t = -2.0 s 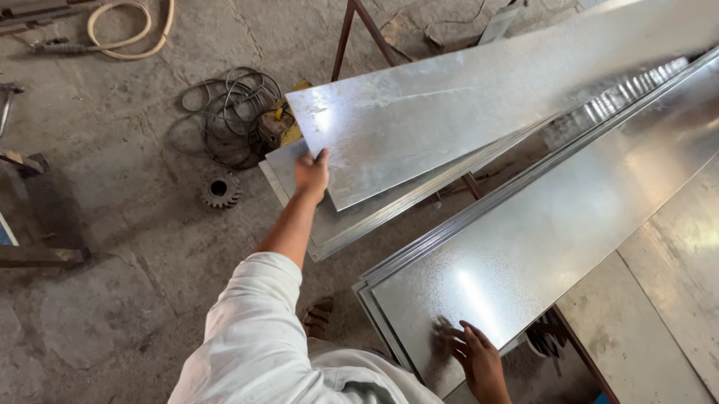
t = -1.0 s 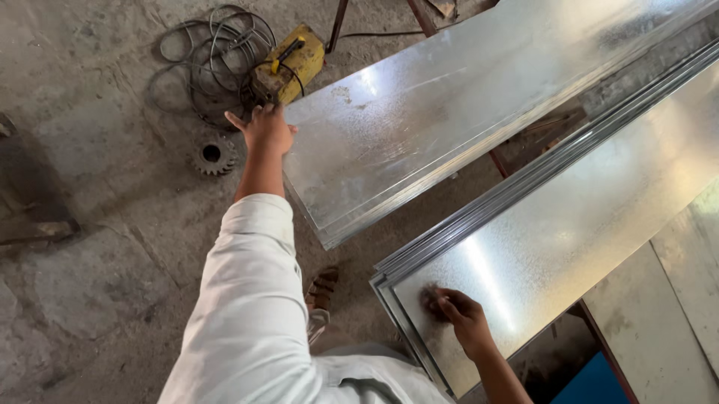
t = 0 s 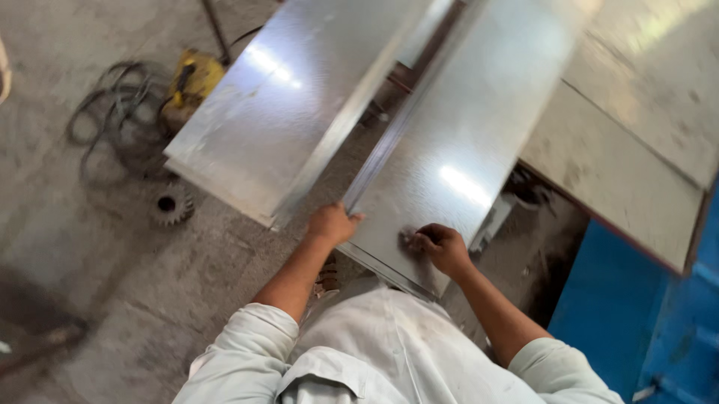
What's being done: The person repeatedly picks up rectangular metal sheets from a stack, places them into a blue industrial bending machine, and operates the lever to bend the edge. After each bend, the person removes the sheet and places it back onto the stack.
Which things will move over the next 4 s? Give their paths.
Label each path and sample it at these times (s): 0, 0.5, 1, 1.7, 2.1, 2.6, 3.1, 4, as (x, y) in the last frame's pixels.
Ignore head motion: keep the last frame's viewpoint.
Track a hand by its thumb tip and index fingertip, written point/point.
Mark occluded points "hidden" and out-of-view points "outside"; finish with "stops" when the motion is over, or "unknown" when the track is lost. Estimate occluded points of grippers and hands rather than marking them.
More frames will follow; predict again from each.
long galvanized metal sheet: (477, 123) (464, 133) (463, 125) (640, 202) (693, 254) outside outside outside
left hand: (364, 218)/(342, 211) (357, 233)/(354, 241) (345, 202)/(344, 207) (461, 284)/(437, 283) (533, 305)/(520, 317) (584, 366)/(564, 365) (614, 380)/(599, 381) (628, 390)/(612, 388)
right hand: (418, 235)/(415, 235) (449, 257)/(444, 254) (468, 238)/(455, 237) (596, 324)/(574, 313) (661, 375)/(641, 367) (664, 402)/outside outside outside

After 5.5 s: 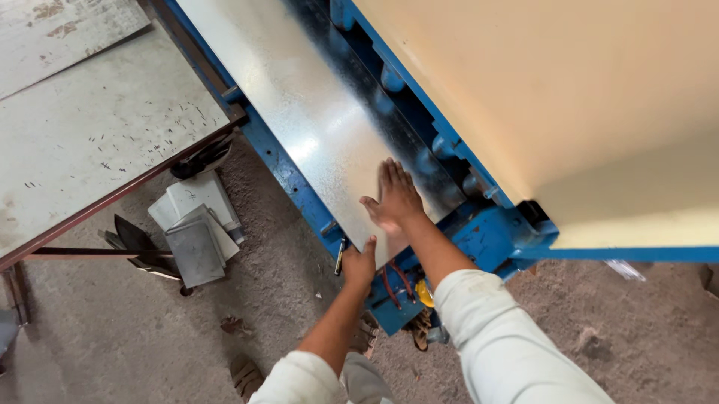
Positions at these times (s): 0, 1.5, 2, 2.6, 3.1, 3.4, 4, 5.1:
long galvanized metal sheet: (315, 118) (278, 57) (280, 65) (302, 54) (318, 56) (315, 52) (318, 60) (352, 74)
left hand: (373, 238)/(372, 239) (401, 213)/(399, 219) (399, 222)/(397, 224) (416, 203)/(417, 203) (425, 200)/(418, 200) (422, 197)/(415, 190) (420, 197)/(413, 190) (400, 202)/(394, 201)
right hand: (361, 199)/(384, 158) (423, 215)/(426, 212) (444, 206)/(446, 205) (431, 203)/(434, 200) (430, 203)/(430, 200) (430, 203)/(432, 201) (430, 200)/(432, 198) (460, 185)/(463, 181)

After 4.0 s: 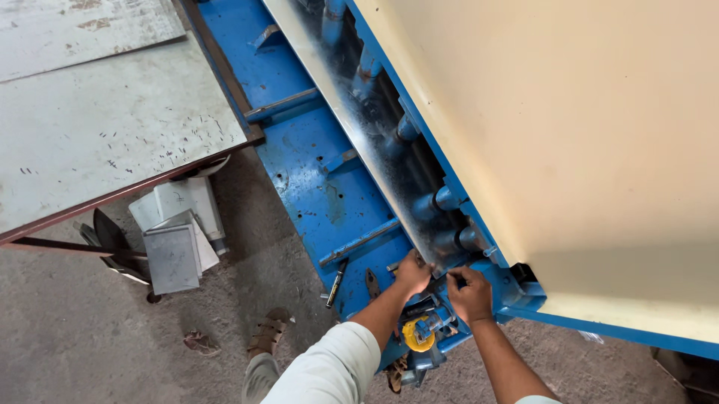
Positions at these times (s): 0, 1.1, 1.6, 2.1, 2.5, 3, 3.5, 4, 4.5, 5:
long galvanized metal sheet: (354, 118) (394, 143) (416, 160) (426, 163) (421, 155) (395, 140) (399, 143) (405, 141) (403, 143) (410, 143)
red-handled pliers: (375, 294) (375, 294) (375, 294) (375, 294) (375, 294) (375, 294) (375, 294) (375, 294) (375, 294) (392, 299)
left hand: (433, 266)/(426, 257) (413, 268)/(407, 266) (422, 268)/(416, 267) (426, 264)/(423, 260) (424, 265)/(418, 262) (421, 261)/(417, 262) (426, 262)/(419, 265) (432, 273)/(425, 275) (432, 270)/(425, 277) (434, 266)/(431, 275)
right hand: (449, 275)/(451, 274) (483, 267)/(487, 263) (487, 275)/(490, 270) (494, 275)/(496, 272) (494, 271)/(495, 268) (532, 285)/(536, 278) outside outside outside (427, 330)/(430, 315)

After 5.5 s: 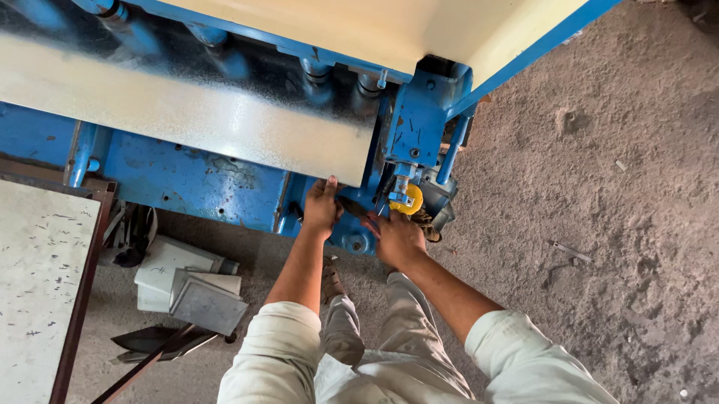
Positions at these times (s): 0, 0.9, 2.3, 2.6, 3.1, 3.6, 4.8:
red-handled pliers: (364, 215) (372, 207) (388, 200) (387, 199) (386, 197) (389, 196) (381, 239)
right hand: (380, 240)/(372, 213) (388, 238)/(386, 208) (419, 217)/(413, 201) (418, 212)/(413, 200) (416, 205)/(413, 198) (403, 205)/(418, 199) (399, 269)/(393, 243)

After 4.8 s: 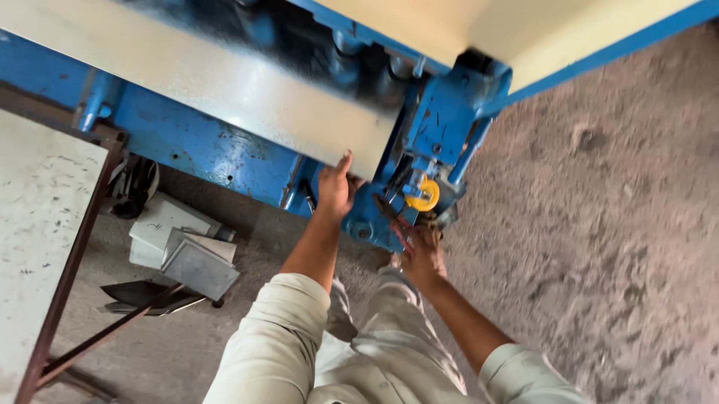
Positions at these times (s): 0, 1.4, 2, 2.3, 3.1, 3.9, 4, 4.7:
long galvanized metal sheet: (208, 73) outside outside outside outside outside stops
red-handled pliers: (395, 220) (357, 214) stops
left hand: (348, 157)/(351, 158) outside outside outside outside outside outside outside
right hand: (404, 253)/(403, 226) (168, 388)/(180, 398) outside outside outside outside outside outside

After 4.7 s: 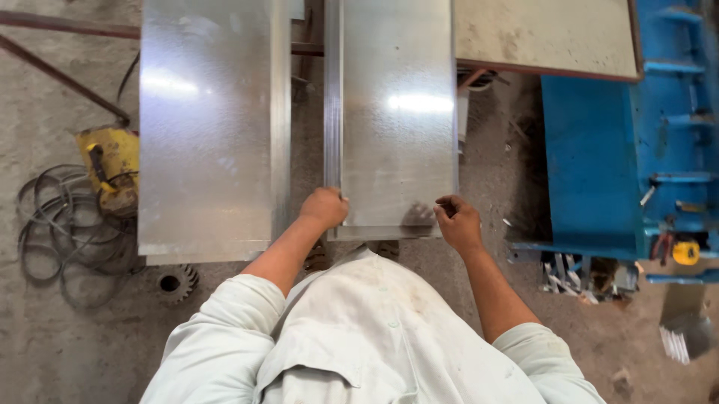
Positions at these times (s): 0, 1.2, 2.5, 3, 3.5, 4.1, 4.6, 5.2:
long galvanized metal sheet: (398, 101) (391, 177) (414, 97) (426, 114) (427, 120) (432, 122) stops
red-handled pliers: (663, 241) (620, 247) (407, 236) (381, 241) (380, 240) (387, 233) (377, 235) (384, 237)
left hand: (347, 200)/(338, 199) (360, 215)/(340, 224) (363, 163)/(352, 147) (377, 167)/(354, 151) (379, 166)/(355, 155) stops
right hand: (436, 208)/(439, 204) (625, 261)/(638, 260) (435, 271)/(412, 246) (409, 275)/(386, 240) (405, 263)/(380, 247) (407, 253)/(387, 251) (384, 265)/(372, 256) (408, 268)/(373, 260)

